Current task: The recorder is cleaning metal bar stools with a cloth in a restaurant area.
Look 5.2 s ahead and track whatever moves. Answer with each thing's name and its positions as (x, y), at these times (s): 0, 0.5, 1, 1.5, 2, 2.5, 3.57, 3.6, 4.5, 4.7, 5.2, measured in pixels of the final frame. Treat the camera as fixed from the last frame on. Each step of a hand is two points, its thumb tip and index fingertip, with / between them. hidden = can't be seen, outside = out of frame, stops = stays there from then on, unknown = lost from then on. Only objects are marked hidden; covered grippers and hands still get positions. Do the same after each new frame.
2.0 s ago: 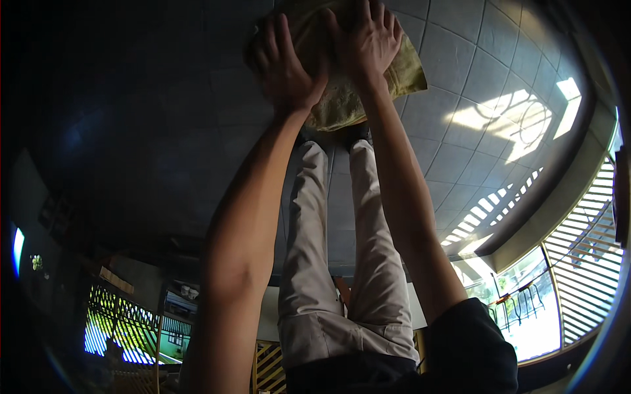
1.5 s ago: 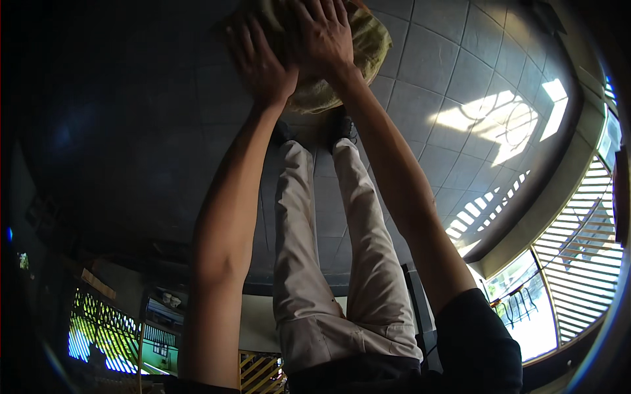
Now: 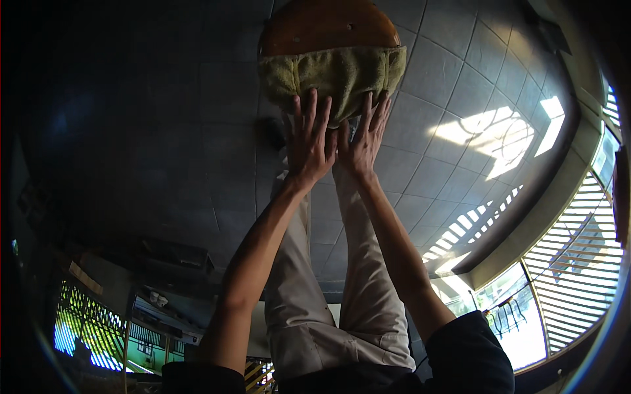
olive green cloth: (333, 81) (341, 50) (348, 79) (344, 65) (317, 64) (334, 75) (346, 77) (346, 78) (334, 51) (338, 83) (419, 117)
metal bar stool with round wooden seat: (328, 32) (328, 32) (328, 32) (328, 32) (328, 32) (328, 32) (328, 32) (328, 32) (328, 32) (328, 32) (329, 49)
left hand: (338, 131)/(331, 98) outside (340, 138)/(324, 110) (337, 2)/outside (313, 94)/(284, 73) (336, 51)/(306, 12) (349, 53)/(350, 22) (345, 42)/(344, 8) (340, 100)/(326, 67) (352, 136)/(353, 114) outside
right hand: (346, 118)/(372, 90) (346, 4)/outside (339, 125)/(364, 95) outside (320, 103)/(323, 77) (339, 51)/(357, 18) (353, 43)/(382, 14) (350, 32)/(378, 1) (350, 78)/(383, 52) (360, 113)/(367, 100) (434, 139)/(427, 129)

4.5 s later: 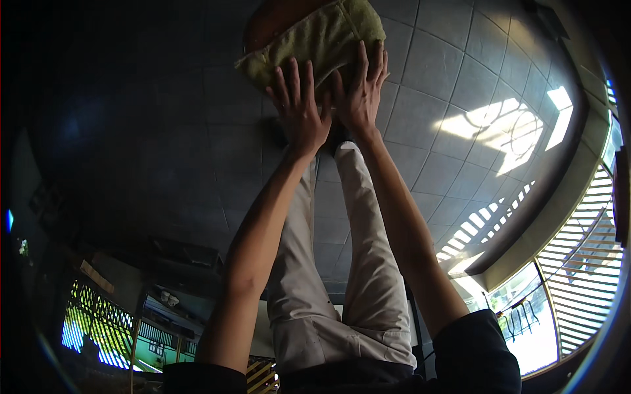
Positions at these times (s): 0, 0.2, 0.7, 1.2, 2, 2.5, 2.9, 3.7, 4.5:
olive green cloth: (317, 47) (328, 78) (409, 105) (428, 156) (329, 244) (286, 258) (344, 304) (401, 325) (400, 346)
metal bar stool with round wooden seat: (281, 20) (281, 20) (321, 48) (317, 97) (254, 244) (228, 236) (278, 221) hidden outside
left hand: (328, 95)/(311, 63) (343, 129)/(342, 106) outside (374, 149)/(340, 147) (323, 319)/(278, 297) (295, 332)/(259, 303) (231, 241)/(229, 255) outside outside
right hand: (337, 71)/(365, 43) (351, 107)/(358, 94) (427, 126)/(418, 117) (443, 165)/(440, 158) (353, 258)/(343, 235) (291, 258)/(290, 241) (367, 317)/(374, 291) (415, 353)/(409, 296) (412, 383)/(398, 322)

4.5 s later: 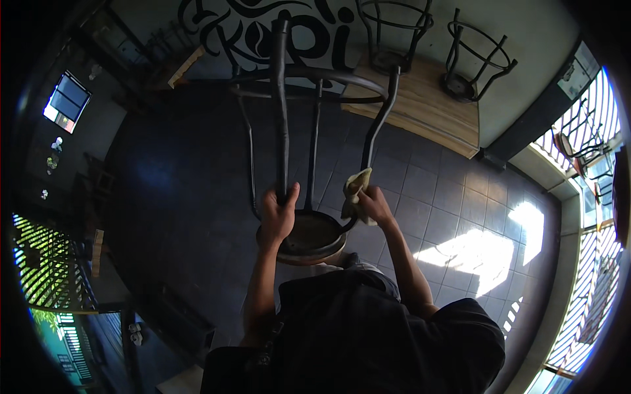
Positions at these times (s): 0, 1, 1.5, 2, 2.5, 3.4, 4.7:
olive green cloth: (355, 194) (307, 155) (319, 168) (321, 136) (331, 143) (353, 152) (301, 179)
metal bar stool with round wooden seat: (311, 153) (252, 121) (260, 105) (273, 108) (281, 118) (298, 169) (240, 198)
left hand: (295, 184)/(289, 204) (260, 146)/(257, 156) (255, 128)/(250, 144) (256, 129)/(253, 145) (269, 145)/(266, 163) (276, 203)/(272, 218) (226, 225)/(225, 240)
right hand: (356, 184)/(354, 188) (320, 128)/(323, 123) (315, 160)/(319, 160) (324, 116)/(325, 118) (328, 110)/(329, 120) (366, 117)/(361, 119) (302, 144)/(302, 148)

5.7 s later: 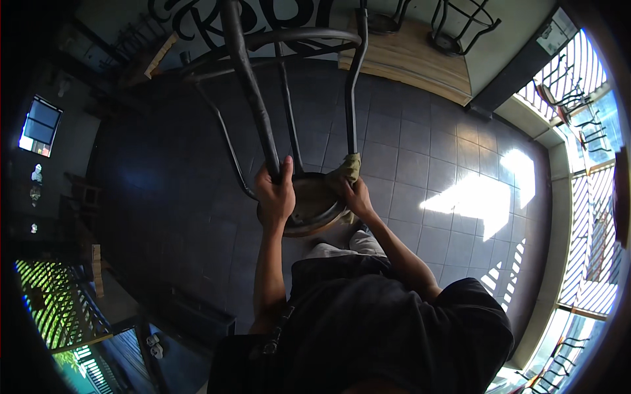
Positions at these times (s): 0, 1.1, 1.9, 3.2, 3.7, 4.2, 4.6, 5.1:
olive green cloth: (346, 175) (404, 99) (378, 120) (375, 65) (435, 53) (422, 51) (397, 76) (438, 80)
metal bar stool with round wooden seat: (291, 128) (349, 105) (332, 94) (322, 79) (337, 74) (343, 81) (329, 93) (354, 110)
left hand: (286, 158)/(284, 177) (342, 145)/(334, 161) (332, 128)/(327, 138) (311, 102)/(305, 114) (319, 97)/(311, 107) (327, 106)/(322, 117) (323, 122)/(317, 134) (332, 138)/(325, 152)
right hand: (344, 179)/(347, 173) (414, 83)/(410, 73) (392, 111)/(391, 102) (401, 54)/(396, 53) (447, 39)/(439, 39) (436, 34)/(431, 38) (408, 70)/(407, 69) (458, 88)/(452, 86)

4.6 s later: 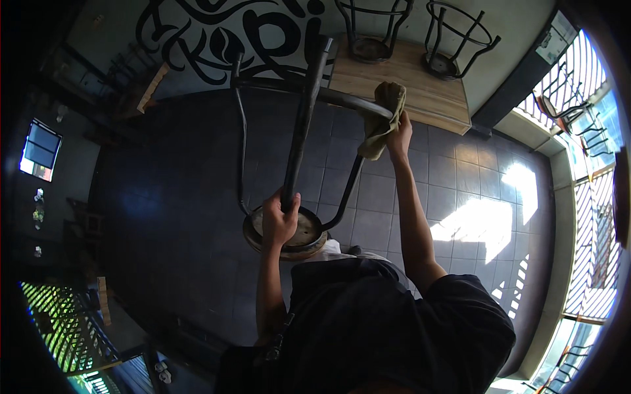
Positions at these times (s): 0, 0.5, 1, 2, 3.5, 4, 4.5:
olive green cloth: (383, 118) (427, 122) (421, 130) (395, 120) (353, 140) (333, 190) (344, 120)
metal bar stool with round wooden seat: (304, 158) (331, 174) (338, 176) (309, 166) (285, 150) (281, 143) (290, 138)
left hand: (298, 192)/(293, 204) (309, 207)/(304, 222) (325, 207)/(318, 219) (301, 198)/(294, 210) (278, 180)/(269, 194) (270, 173)/(264, 186) (274, 170)/(268, 187)
right hand: (394, 111)/(394, 108) (450, 131)/(443, 128) (432, 110)/(427, 117) (396, 107)/(402, 109) (356, 140)/(360, 129) (331, 188)/(332, 181) (356, 98)/(354, 100)

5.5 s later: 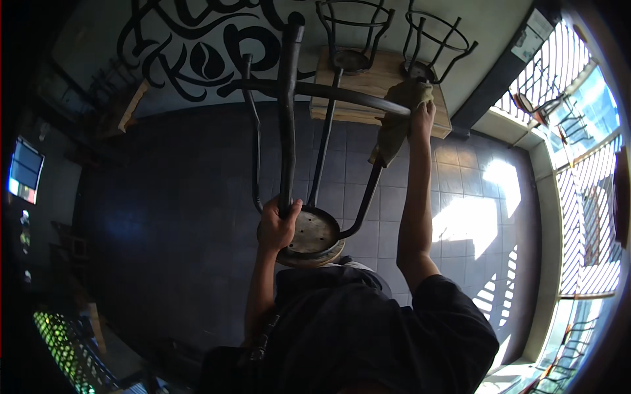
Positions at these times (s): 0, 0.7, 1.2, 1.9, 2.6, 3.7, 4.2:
olive green cloth: (399, 118) (402, 123) (417, 159) (407, 146) (381, 106) (382, 127) (375, 119)
metal bar stool with round wooden seat: (315, 158) (345, 170) (352, 166) (345, 181) (350, 158) (342, 165) (337, 167)
left hand: (301, 198)/(294, 214) (330, 194)/(323, 206) (336, 192)/(327, 206) (339, 197)/(329, 216) (337, 156)/(332, 189) (329, 161)/(323, 193) (323, 160)/(318, 191)
right hand: (423, 98)/(421, 93) (381, 111)/(388, 105) (418, 137)/(414, 144) (410, 129)/(403, 127) (385, 101)/(387, 100) (394, 118)/(396, 112) (378, 123)/(383, 108)

